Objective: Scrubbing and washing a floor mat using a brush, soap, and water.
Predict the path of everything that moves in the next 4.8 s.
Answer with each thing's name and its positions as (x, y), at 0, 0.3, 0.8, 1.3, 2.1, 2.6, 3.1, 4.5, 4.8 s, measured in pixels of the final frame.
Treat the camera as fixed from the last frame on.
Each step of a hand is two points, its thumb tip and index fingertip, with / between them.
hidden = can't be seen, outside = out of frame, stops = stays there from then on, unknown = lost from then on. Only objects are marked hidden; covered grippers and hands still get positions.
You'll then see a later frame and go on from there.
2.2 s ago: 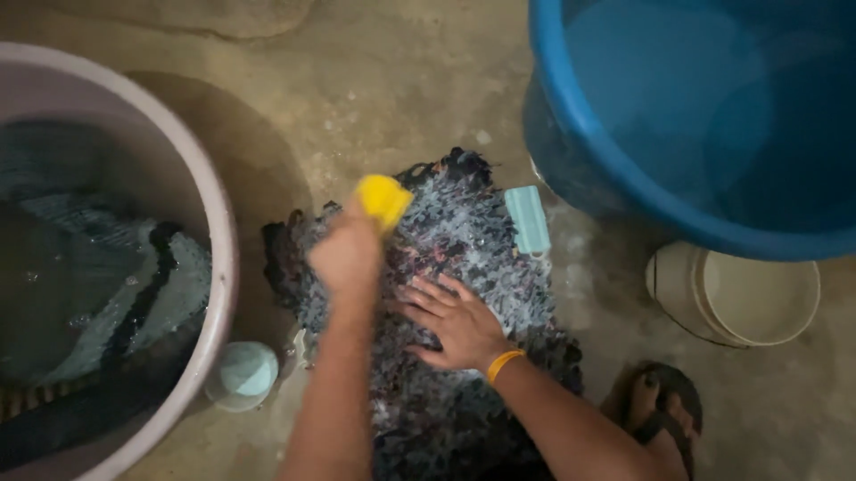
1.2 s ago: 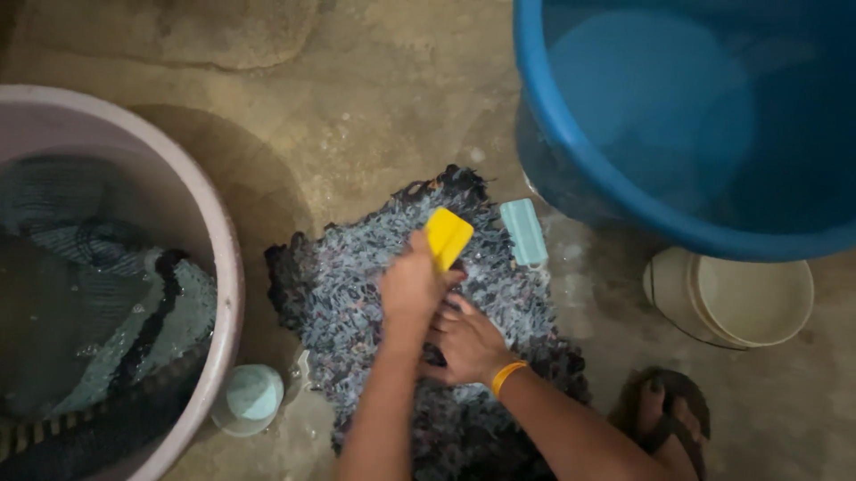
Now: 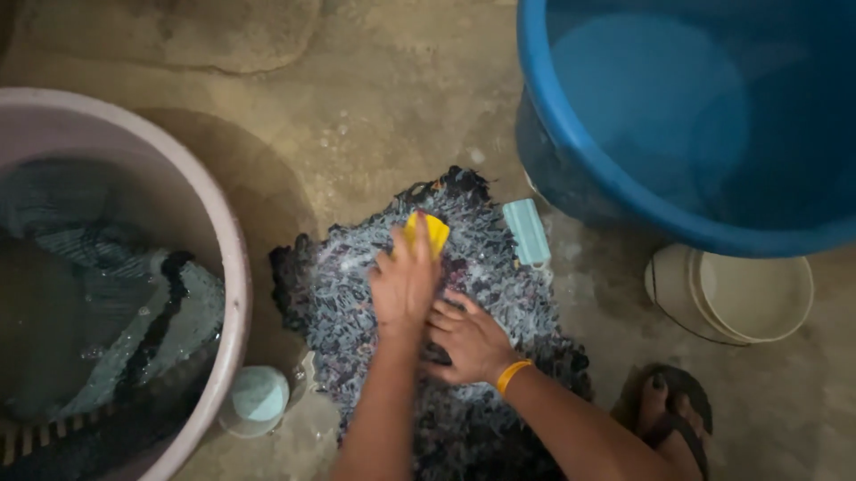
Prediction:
yellow scrub brush: (421, 247) (311, 253) (393, 246) (435, 222) (469, 228) (457, 204) (482, 215) (469, 216) (380, 148)
left hand: (432, 253)/(421, 211) (339, 263)/(299, 228) (407, 261)/(394, 212) (453, 234)/(422, 190) (476, 248)/(474, 197) (466, 224)/(461, 174) (488, 236)/(490, 186) (479, 234)/(476, 189) (399, 163)/(361, 116)
right hand: (423, 367)/(417, 326) (418, 367)/(398, 320) (421, 360)/(405, 314) (426, 365)/(422, 333) (457, 349)/(442, 315) (468, 345)/(460, 290) (467, 338)/(454, 288) (472, 336)/(461, 289) (468, 335)/(453, 287)

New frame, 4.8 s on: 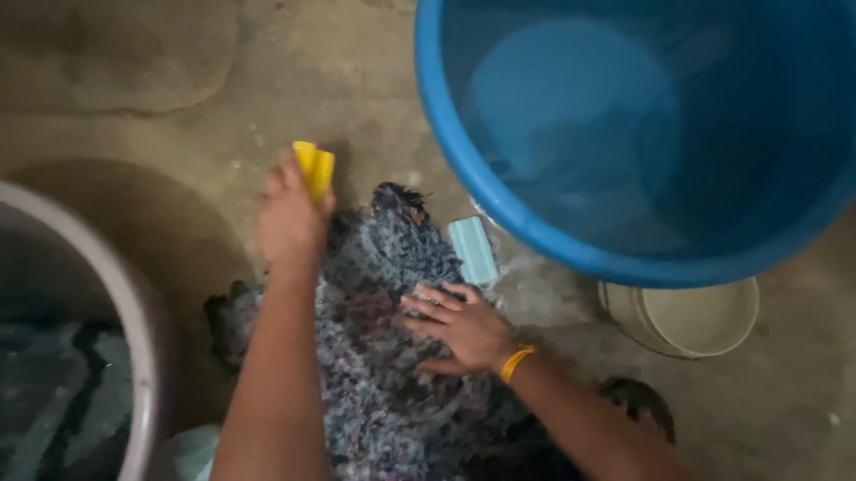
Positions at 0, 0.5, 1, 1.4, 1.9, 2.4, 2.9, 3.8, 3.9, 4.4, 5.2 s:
yellow scrub brush: (309, 180) (382, 226) (308, 182) (382, 263) (324, 270) (238, 320) (301, 300) (231, 350) (233, 347) (235, 325) (236, 296)
left hand: (331, 193)/(282, 150) (400, 241)/(378, 196) (326, 196)/(296, 159) (403, 273)/(374, 236) (348, 281)/(293, 249) (266, 314)/(206, 302) (327, 298)/(273, 279) (276, 366)/(218, 368) (294, 389)/(241, 382) (306, 398)/(239, 399) (301, 406)/(240, 409)
right hand: (422, 366)/(400, 318) (424, 365)/(400, 317) (424, 365)/(401, 313) (425, 364)/(411, 317) (422, 367)/(395, 320) (419, 370)/(393, 323) (333, 296)/(319, 255) (325, 303)/(309, 263) (322, 301)/(308, 261) (255, 351)/(223, 300) (259, 335)/(250, 318)

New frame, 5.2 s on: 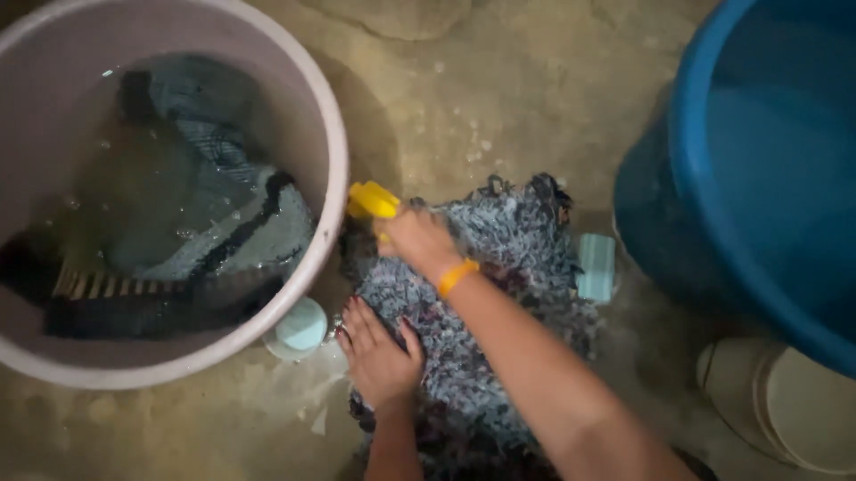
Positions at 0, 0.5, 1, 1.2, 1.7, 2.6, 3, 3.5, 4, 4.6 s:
yellow scrub brush: (384, 210) (456, 164) (468, 224) (462, 227) (497, 201) (477, 240) (470, 255) (470, 255) (494, 221) (496, 219)
left hand: (402, 323)/(355, 299) (403, 323)/(354, 299) (415, 321)/(356, 298) (414, 322)/(355, 299) (414, 318)/(356, 297) (416, 319)/(361, 296) (451, 319)/(366, 281) (471, 331)/(383, 251) stops
right hand: (389, 250)/(386, 233) (454, 205)/(444, 173) (460, 254)/(450, 231) (452, 260)/(443, 236) (489, 229)/(478, 205) (472, 271)/(462, 243) (463, 283)/(461, 262) (464, 285)/(459, 262) (482, 259)/(482, 232) (486, 251)/(487, 227)

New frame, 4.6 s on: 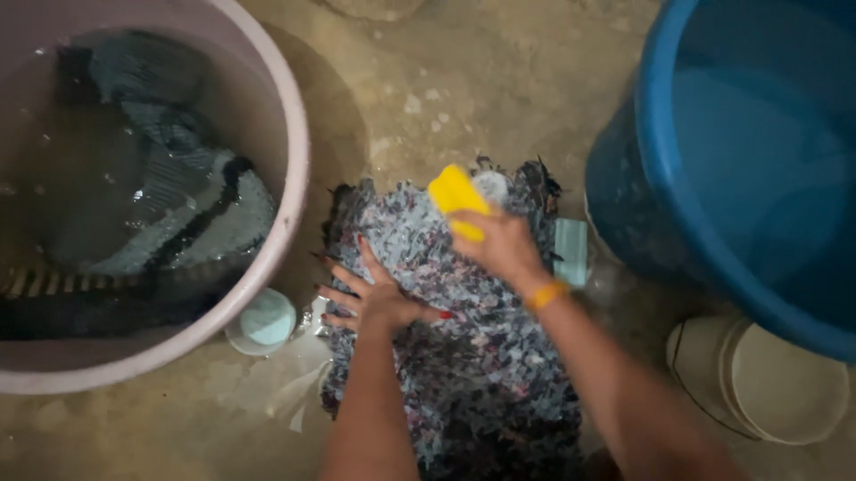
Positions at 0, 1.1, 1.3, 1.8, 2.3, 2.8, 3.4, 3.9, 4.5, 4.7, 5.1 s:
yellow scrub brush: (463, 204) (464, 186) (446, 233) (486, 200) (480, 232) (450, 208) (489, 241) (441, 271) (443, 230) (419, 249) (469, 183)
dark shaggy floor mat: (448, 327) (448, 327) (448, 327) (448, 327) (448, 327) (423, 317) (449, 343) (446, 332) stops
left hand: (444, 317)/(353, 239) (446, 318)/(354, 242) (441, 322)/(353, 242) (443, 319)/(354, 241) (401, 264)/(335, 251) (330, 221)/(294, 206) (409, 344)/(428, 316) (464, 336)/(372, 262) stops
right hand: (454, 237)/(454, 212) (447, 223)/(448, 197) (444, 260)/(441, 237) (471, 225)/(473, 205) (470, 262)/(472, 238) (442, 237)/(443, 211) (489, 274)/(503, 208) (435, 304)/(413, 275) (430, 264)/(423, 228) (422, 279)/(401, 251) (456, 216)/(449, 183)

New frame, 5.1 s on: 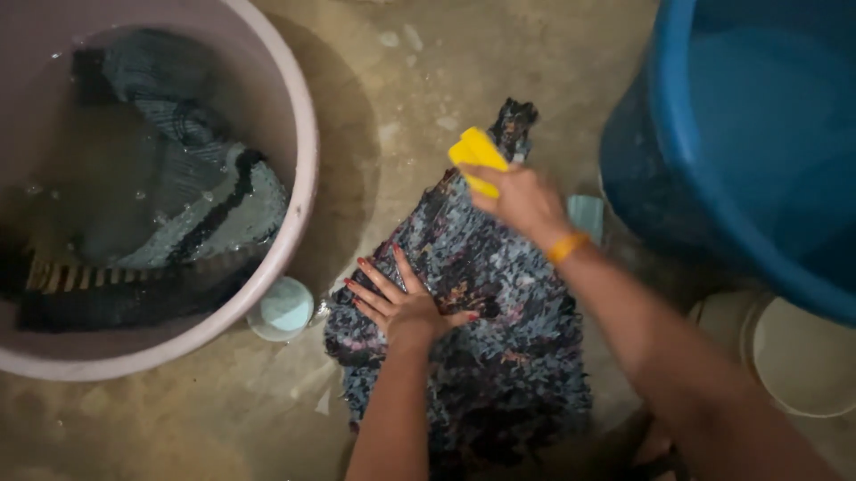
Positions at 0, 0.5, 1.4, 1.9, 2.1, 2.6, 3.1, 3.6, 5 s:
yellow scrub brush: (483, 164) (480, 164) (481, 185) (456, 190) (478, 157) (486, 162) (438, 233) (446, 221) (446, 236)
right hand: (471, 198)/(463, 165) (474, 198)/(465, 163) (475, 220)/(468, 189) (457, 227)/(446, 194) (471, 190)/(465, 161) (478, 197)/(473, 163) (438, 264)/(419, 235) (444, 255)/(429, 223) (453, 265)/(429, 239)

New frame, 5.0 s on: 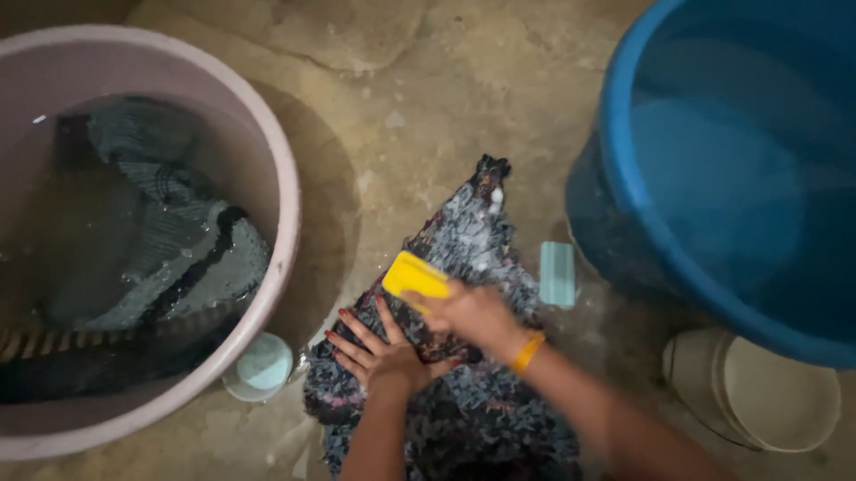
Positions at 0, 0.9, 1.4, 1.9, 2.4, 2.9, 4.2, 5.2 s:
yellow scrub brush: (423, 285) (511, 179) (506, 181) (498, 183) (508, 176) (480, 185) (476, 233) (475, 227)
left hand: (458, 361)/(372, 295) (461, 363)/(374, 294) (462, 360)/(373, 293) (464, 364)/(375, 295) (464, 360)/(374, 295) (465, 361)/(376, 294) (462, 363)/(372, 294) (415, 322)/(384, 293)
right hand: (430, 313)/(406, 288) (505, 212)/(495, 190) (496, 219)/(489, 187) (495, 227)/(480, 192) (484, 214)/(482, 178) (475, 223)/(475, 186) (470, 254)/(493, 197) (305, 347)/(297, 342)

